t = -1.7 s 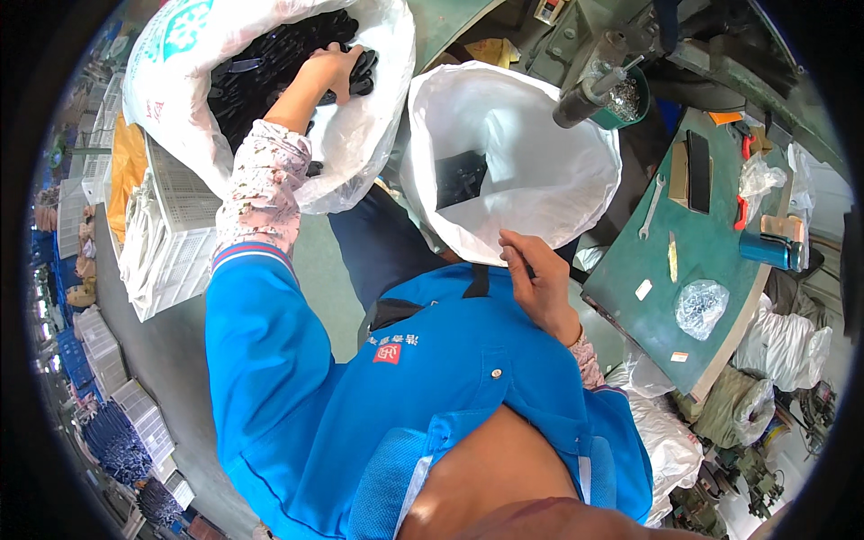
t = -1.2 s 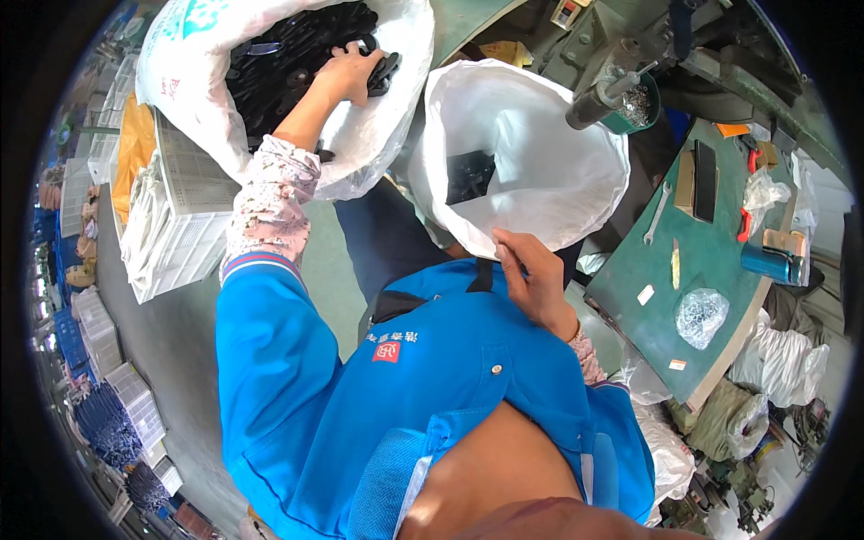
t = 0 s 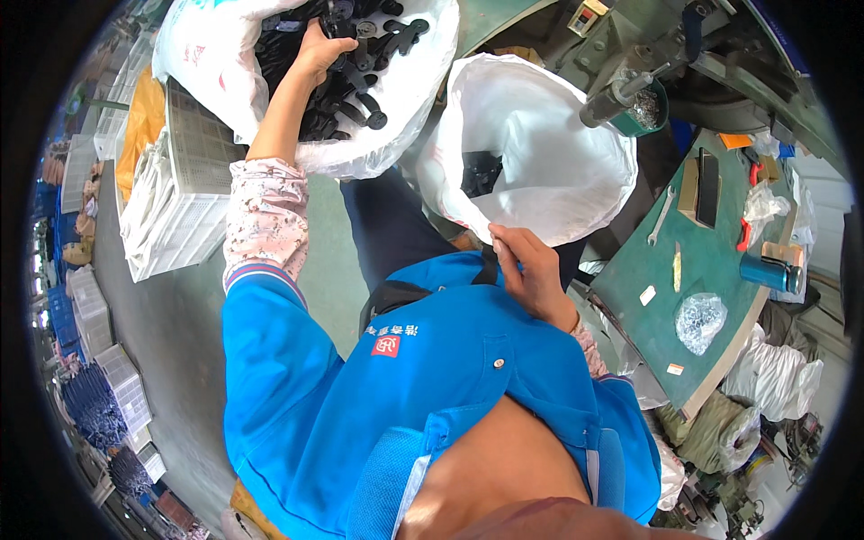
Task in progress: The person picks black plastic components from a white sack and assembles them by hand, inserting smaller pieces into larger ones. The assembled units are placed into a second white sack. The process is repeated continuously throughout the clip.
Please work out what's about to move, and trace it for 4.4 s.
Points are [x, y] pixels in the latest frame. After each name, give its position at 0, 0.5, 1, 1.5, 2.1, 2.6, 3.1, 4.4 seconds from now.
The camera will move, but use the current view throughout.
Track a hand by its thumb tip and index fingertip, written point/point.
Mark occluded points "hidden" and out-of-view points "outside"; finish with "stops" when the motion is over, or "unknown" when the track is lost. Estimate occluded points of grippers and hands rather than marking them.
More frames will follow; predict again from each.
plain white sack: [532, 148] [554, 167] stops
bunch of black plastic parts: [337, 30] [352, 73] [362, 88] [476, 97] [531, 104] [528, 110] [550, 149] [554, 134]
left hand: [356, 42]/[337, 22] [369, 80]/[352, 50] [379, 99]/[363, 67] [492, 122]/[477, 78] [549, 127]/[539, 86] [549, 129]/[534, 97] [566, 176]/[564, 130] [568, 160]/[561, 122]
right hand: [499, 247]/[494, 230] [459, 130]/[444, 112] [377, 46]/[362, 32] [536, 106]/[520, 88] [676, 50]/[659, 44] [587, 166]/[588, 156] [606, 143]/[594, 113] [616, 141]/[607, 110]

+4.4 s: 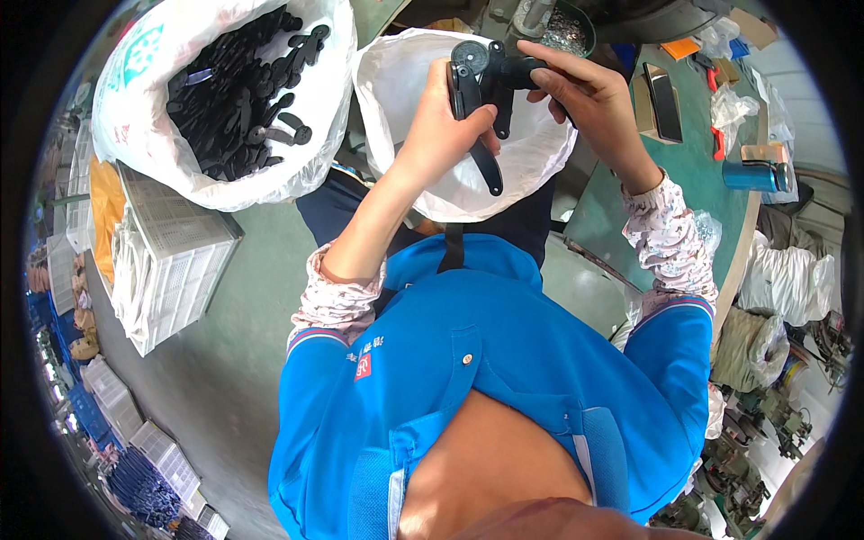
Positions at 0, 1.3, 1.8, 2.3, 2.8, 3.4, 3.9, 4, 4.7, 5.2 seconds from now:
bunch of black plastic parts: [474, 92] [466, 123] [490, 125] [448, 109] [459, 101] [461, 100] hidden hidden hidden hidden
left hand: [496, 113]/[478, 78] [493, 141]/[501, 110] [512, 151]/[510, 104] [458, 83]/[456, 63] [473, 87]/[463, 58] [488, 86]/[465, 73] [454, 80]/[481, 87] [443, 77]/[473, 85] [290, 126]/[307, 81] [286, 135]/[288, 116]
right hand: [538, 78]/[520, 50] [535, 136]/[516, 118] [540, 107]/[523, 83] outside [512, 140]/[494, 123] [543, 85]/[520, 80] outside outside [504, 170]/[500, 163] [502, 173]/[505, 150]

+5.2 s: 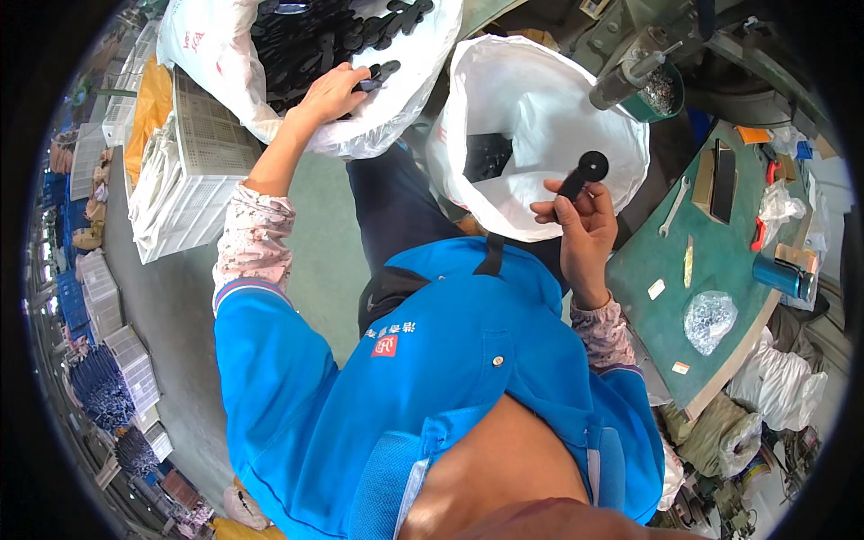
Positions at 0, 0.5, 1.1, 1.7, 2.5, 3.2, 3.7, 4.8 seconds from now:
plain white sack: [539, 136] [539, 136] [539, 136] [539, 136] [539, 136] [542, 151] [544, 148] [545, 114]
black plastic lever with round head: [583, 175] [610, 111] [646, 119] [663, 88] hidden hidden hidden hidden
small bunch of black plastic parts: [373, 77] [464, 107] [544, 157] [560, 128] hidden hidden hidden hidden
left hand: [358, 93]/[366, 75] [441, 102]/[466, 104] [548, 143]/[570, 148] [566, 142]/[569, 138] [561, 133]/[577, 138] [467, 144]/[418, 98] [532, 83]/[526, 31] [481, 56]/[467, 19]
right hand: [564, 200]/[572, 179] [635, 110]/[590, 77] [653, 105]/[639, 83] [666, 53]/[648, 39] [657, 144]/[662, 107] [680, 69]/[665, 54] [679, 91]/[667, 68] [574, 164]/[557, 185]

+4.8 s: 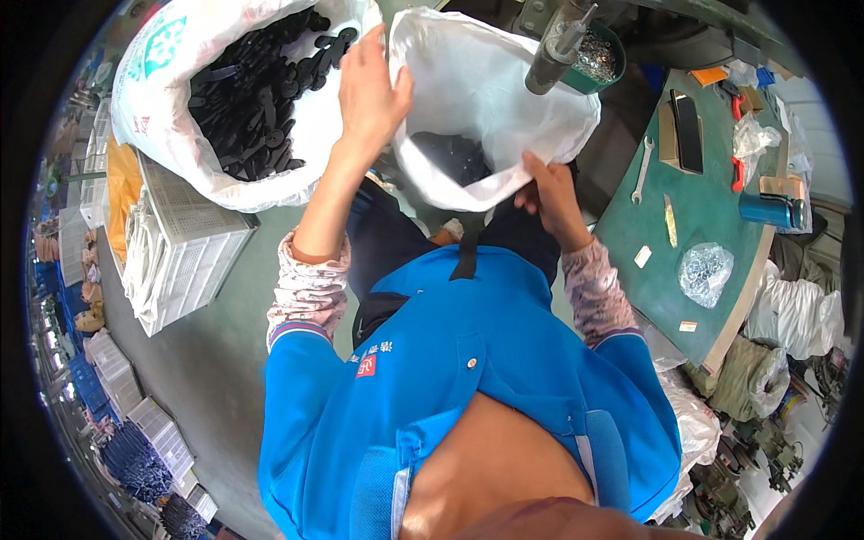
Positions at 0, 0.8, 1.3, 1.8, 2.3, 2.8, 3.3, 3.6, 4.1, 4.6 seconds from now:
bunch of black plastic parts: hidden hidden [335, 54] [339, 66] [330, 86] [330, 98] [338, 111] [284, 81] [389, 79] [455, 108]
left hand: [410, 72]/[388, 39] [453, 52]/[471, 17] [337, 62]/[317, 39] [348, 81]/[336, 46] [328, 83]/[339, 60] [309, 122]/[332, 79] [328, 129]/[331, 102] [296, 68]/[291, 66] [385, 65]/[409, 64] [465, 99]/[479, 93]
right hand: [529, 153]/[517, 177] [572, 138]/[571, 137] [625, 161]/[614, 153] [627, 176]/[617, 164] [626, 177]/[616, 165] [619, 178]/[611, 165] [610, 179]/[601, 166] [598, 174]/[590, 163] [496, 125]/[501, 90] [541, 153]/[526, 118]

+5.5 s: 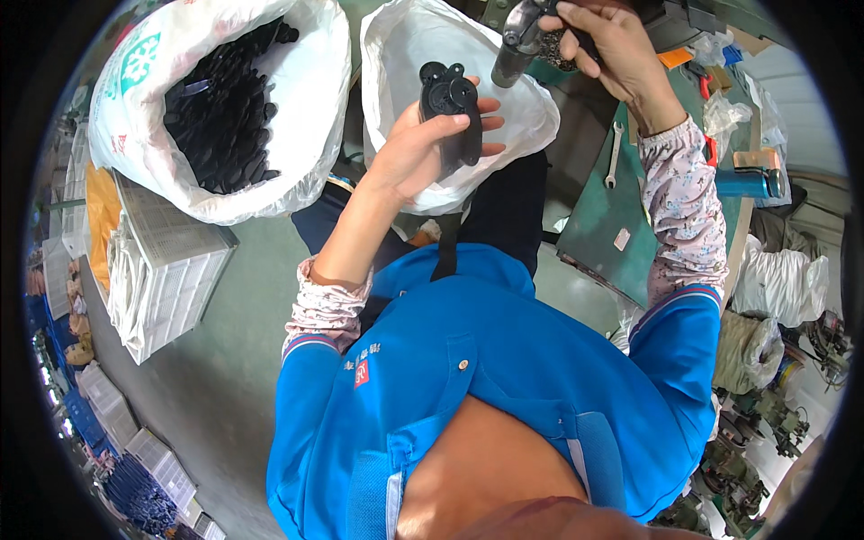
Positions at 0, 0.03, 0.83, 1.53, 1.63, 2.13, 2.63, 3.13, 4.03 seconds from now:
plain white sack: [455, 105] [455, 105] [455, 105] [455, 105] [455, 105] [455, 105] [455, 105] [466, 119] [461, 103]
bunch of black plastic parts: [451, 105] [449, 105] [471, 107] [447, 93] [456, 96] hidden hidden hidden hidden
black plastic lever with round head: hidden hidden hidden hidden hidden [485, 123] [470, 137] [370, 110] [467, 183]
left hand: [466, 118]/[477, 85] [467, 117]/[478, 84] [498, 117]/[503, 108] [438, 67]/[464, 70] [448, 68]/[477, 73] [508, 110]/[505, 140] [506, 127]/[505, 135] [391, 112]/[370, 98] [460, 188]/[466, 178]
right hand: outside outside [532, 104]/[521, 79] [553, 37]/[537, 31] [531, 80]/[518, 76] [555, 83]/[536, 64] outside [543, 180]/[526, 159] [559, 112]/[559, 88]

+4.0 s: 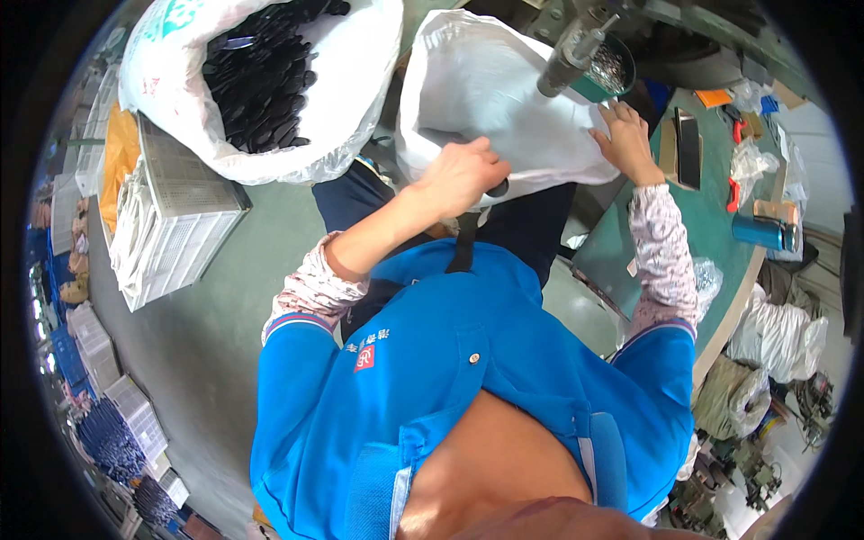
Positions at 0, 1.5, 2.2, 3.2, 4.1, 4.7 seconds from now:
plain white sack: [502, 105] [505, 131] stops
black plastic lever with round head: [495, 185] [477, 210] [479, 209] [476, 214] [499, 203] [576, 90]
bunch of black plastic parts: hidden hidden hidden [311, 62] [312, 74] [503, 133]
left hand: [488, 188]/[496, 179] [270, 57]/[282, 39] [326, 67]/[332, 55] [317, 71]/[312, 49] [292, 70]/[300, 58] [444, 102]/[494, 81]
right hand: [596, 132]/[600, 108] [483, 225]/[489, 216] [481, 224]/[486, 215] [480, 230]/[484, 220] [511, 200]/[502, 175] [595, 74]/[556, 32]

